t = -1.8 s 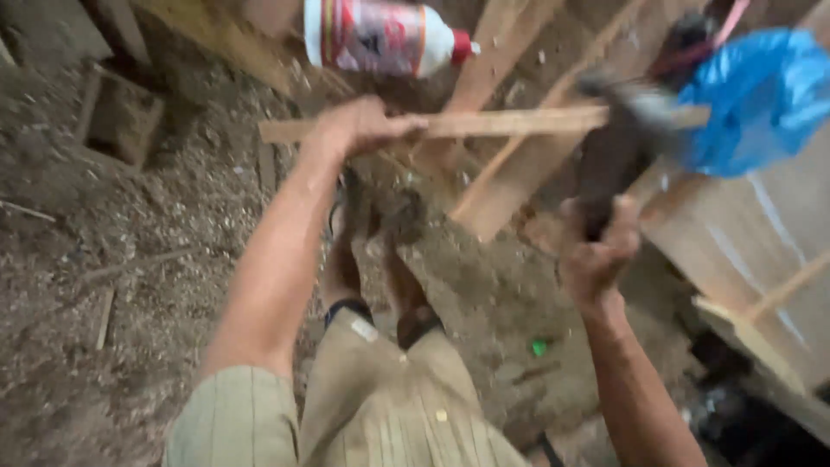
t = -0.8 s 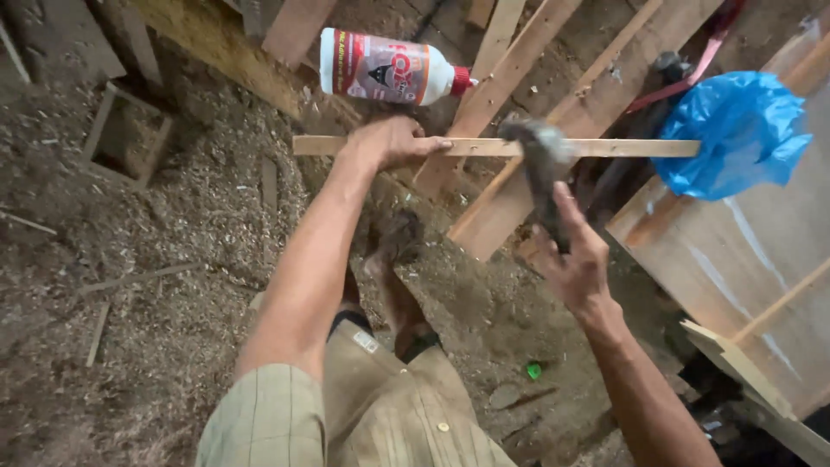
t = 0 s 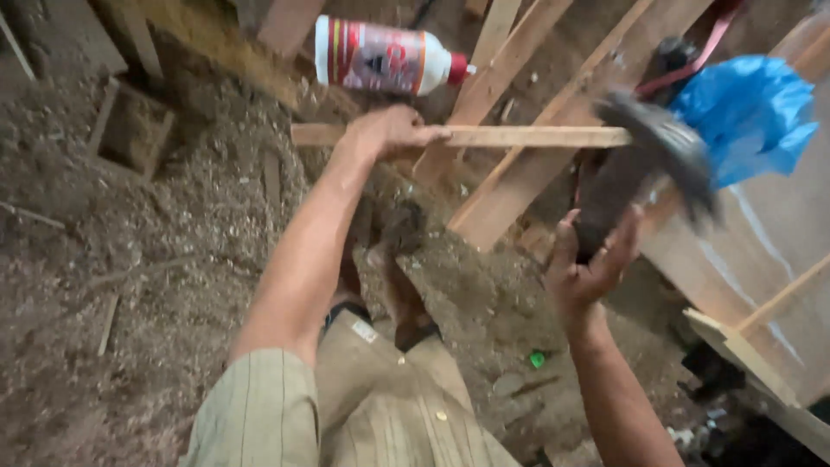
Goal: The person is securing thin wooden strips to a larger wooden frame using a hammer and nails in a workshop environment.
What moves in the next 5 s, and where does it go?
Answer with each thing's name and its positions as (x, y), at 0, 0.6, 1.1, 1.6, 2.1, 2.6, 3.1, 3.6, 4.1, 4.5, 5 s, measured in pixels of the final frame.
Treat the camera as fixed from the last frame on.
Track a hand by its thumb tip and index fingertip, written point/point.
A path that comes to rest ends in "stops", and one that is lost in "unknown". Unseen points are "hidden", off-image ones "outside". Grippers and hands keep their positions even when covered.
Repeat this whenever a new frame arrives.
claw hammer: (622, 175) (532, 184) (567, 216) (540, 188) (617, 207) (521, 185) (589, 211) (568, 199) (563, 205) (574, 195) (586, 221)
long pale wooden strip: (493, 136) (498, 149) (518, 155) (528, 147) (528, 148) (530, 149) (527, 150) (524, 152) (525, 157) (514, 173) (525, 148)
blue plastic bag: (744, 117) (744, 117) (728, 118) (729, 122) (728, 122) (729, 127) (726, 124) (728, 119) (725, 121) (717, 135) (721, 100)
left hand: (446, 137)/(416, 153) (410, 156)/(388, 167) (427, 165)/(398, 173) (437, 148)/(410, 160) (437, 148)/(409, 163) (438, 146)/(414, 163) (437, 150)/(419, 160) (427, 153)/(413, 160) (436, 161)/(417, 167) (422, 171)/(403, 176) (427, 178)/(418, 152)
right hand: (566, 226)/(635, 217) (521, 228)/(547, 187) (536, 251)/(583, 228) (526, 236)/(550, 198) (557, 240)/(623, 244) (517, 231)/(538, 192) (590, 225)/(608, 193) (589, 210)/(603, 178) (563, 220)/(570, 181) (579, 214)/(583, 170) (568, 253)/(607, 211)

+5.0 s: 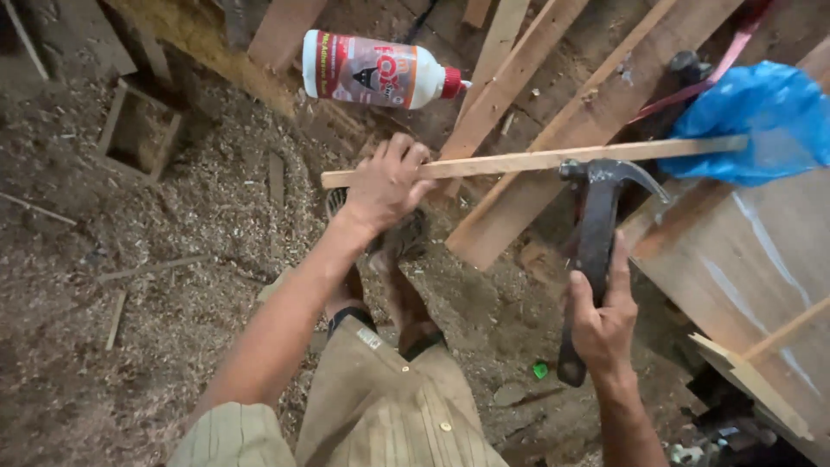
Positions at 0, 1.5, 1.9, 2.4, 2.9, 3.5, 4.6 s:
claw hammer: (594, 244) (558, 247) (646, 302) (760, 408) (736, 398) (681, 385) (552, 201)
long pale wooden strip: (534, 161) (553, 157) (558, 263) (619, 334) (603, 330) (616, 299) (547, 156)
blue plastic bag: (750, 125) (741, 119) outside outside outside outside (754, 159)
left hand: (430, 188)/(421, 161) (436, 208)/(415, 193) (498, 315)/(493, 323) (580, 386)/(573, 389) (585, 385)/(536, 366) (525, 377)/(503, 328) (436, 166)/(422, 173)
right hand: (573, 276)/(617, 235) (539, 283)/(557, 272) (624, 365)/(645, 343) (732, 459)/(786, 425) (730, 458)/(761, 398) (655, 421)/(694, 389) (570, 259)/(570, 211)

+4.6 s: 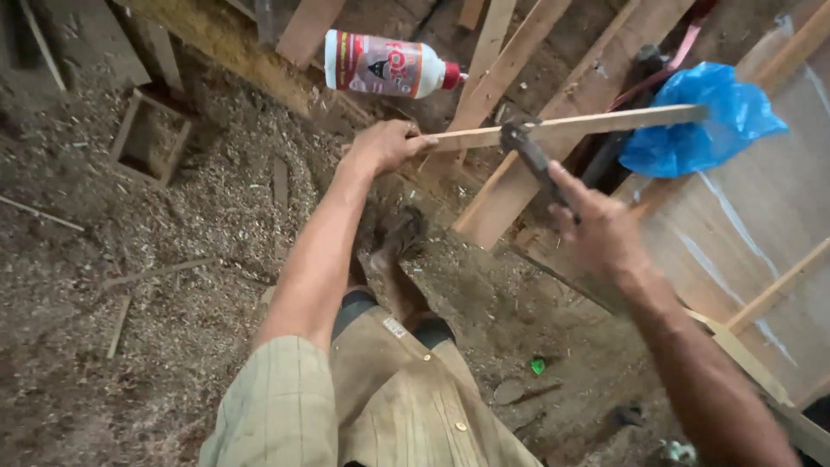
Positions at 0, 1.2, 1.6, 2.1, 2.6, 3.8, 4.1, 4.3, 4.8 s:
claw hammer: (538, 166) (563, 144) (557, 166) (525, 155) (576, 172) (522, 150) (530, 145) (570, 142) (564, 169)
long pale wooden strip: (532, 131) (537, 141) (537, 130) (534, 131) (546, 127) (547, 128) (549, 123) (547, 130) (535, 125)
blue plastic bag: (700, 122) (699, 120) (704, 113) (703, 112) (705, 107) (706, 109) (709, 103) (701, 108) (705, 102)
left hand: (435, 142)/(422, 152) (444, 150)/(426, 159) (445, 143)/(426, 159) (444, 142)/(429, 159) (451, 136)/(429, 154) (428, 156)/(445, 138) (434, 161)/(449, 147) (456, 147)/(435, 149) (425, 156)/(411, 128)
right hand: (555, 217)/(553, 172) (578, 193)/(572, 136) (539, 208)/(557, 192) (520, 195)/(534, 171) (545, 201)/(592, 181) (525, 180)/(533, 152) (535, 180)/(544, 152) (554, 178)/(581, 155) (559, 209)/(580, 162)

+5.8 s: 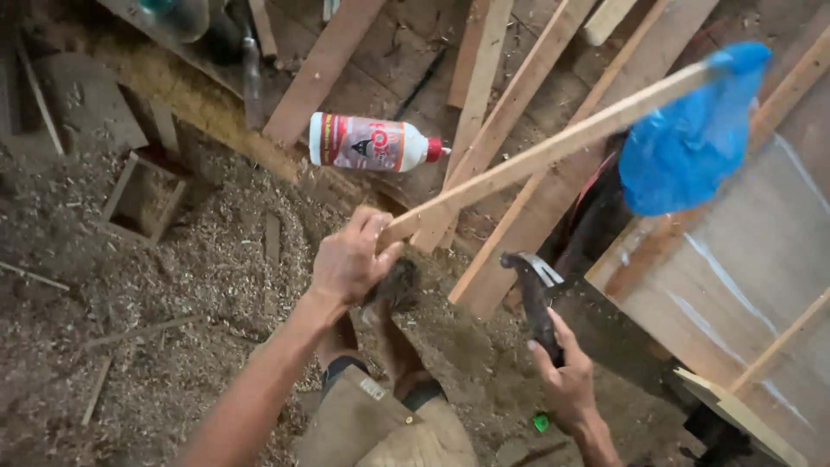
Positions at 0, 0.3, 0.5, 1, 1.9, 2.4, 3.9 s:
claw hammer: (538, 305) (533, 313) (533, 317) (537, 318) (528, 309) (509, 302) (593, 402)
long pale wooden strip: (545, 153) (508, 150) (500, 171) (552, 114) (484, 134) stops
short reddish wooden strip: hidden hidden hidden outside outside outside (546, 245)
blue plastic bag: (690, 136) (675, 135) (665, 140) (680, 187) stops
left hand: (401, 249)/(387, 231) (381, 219)/(386, 205) (406, 271)/(391, 259) (454, 274)/(449, 248) outside (388, 0)/(399, 29) (462, 243)/(482, 218)
right hand: (535, 346)/(550, 314) (529, 348)/(543, 316) (531, 346)/(540, 320) (530, 339)/(531, 332) (511, 331)/(526, 325) (499, 300)/(511, 296) (573, 411)/(584, 405)

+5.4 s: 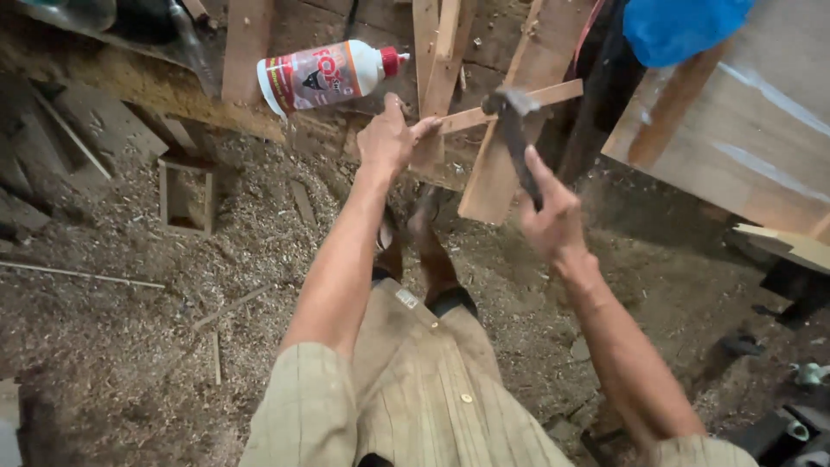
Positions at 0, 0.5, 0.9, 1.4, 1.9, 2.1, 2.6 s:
claw hammer: (519, 149) (567, 139) (536, 143) (531, 142) (501, 140) (556, 147) (558, 210)
short reddish wooden strip: (477, 115) (473, 116) (479, 115) (478, 111) (476, 112) (476, 113) (486, 60)
left hand: (438, 120)/(401, 113) (441, 119)/(404, 115) (440, 120)/(405, 117) (420, 136)/(405, 153) (422, 125)/(407, 137) (420, 122)/(407, 140) (412, 167)/(410, 157)
right hand: (518, 191)/(527, 150) (556, 179)/(589, 132) (528, 185)/(544, 145) (528, 182)/(543, 138) (516, 180)/(512, 141) (541, 186)/(572, 171) (531, 233)/(562, 208)

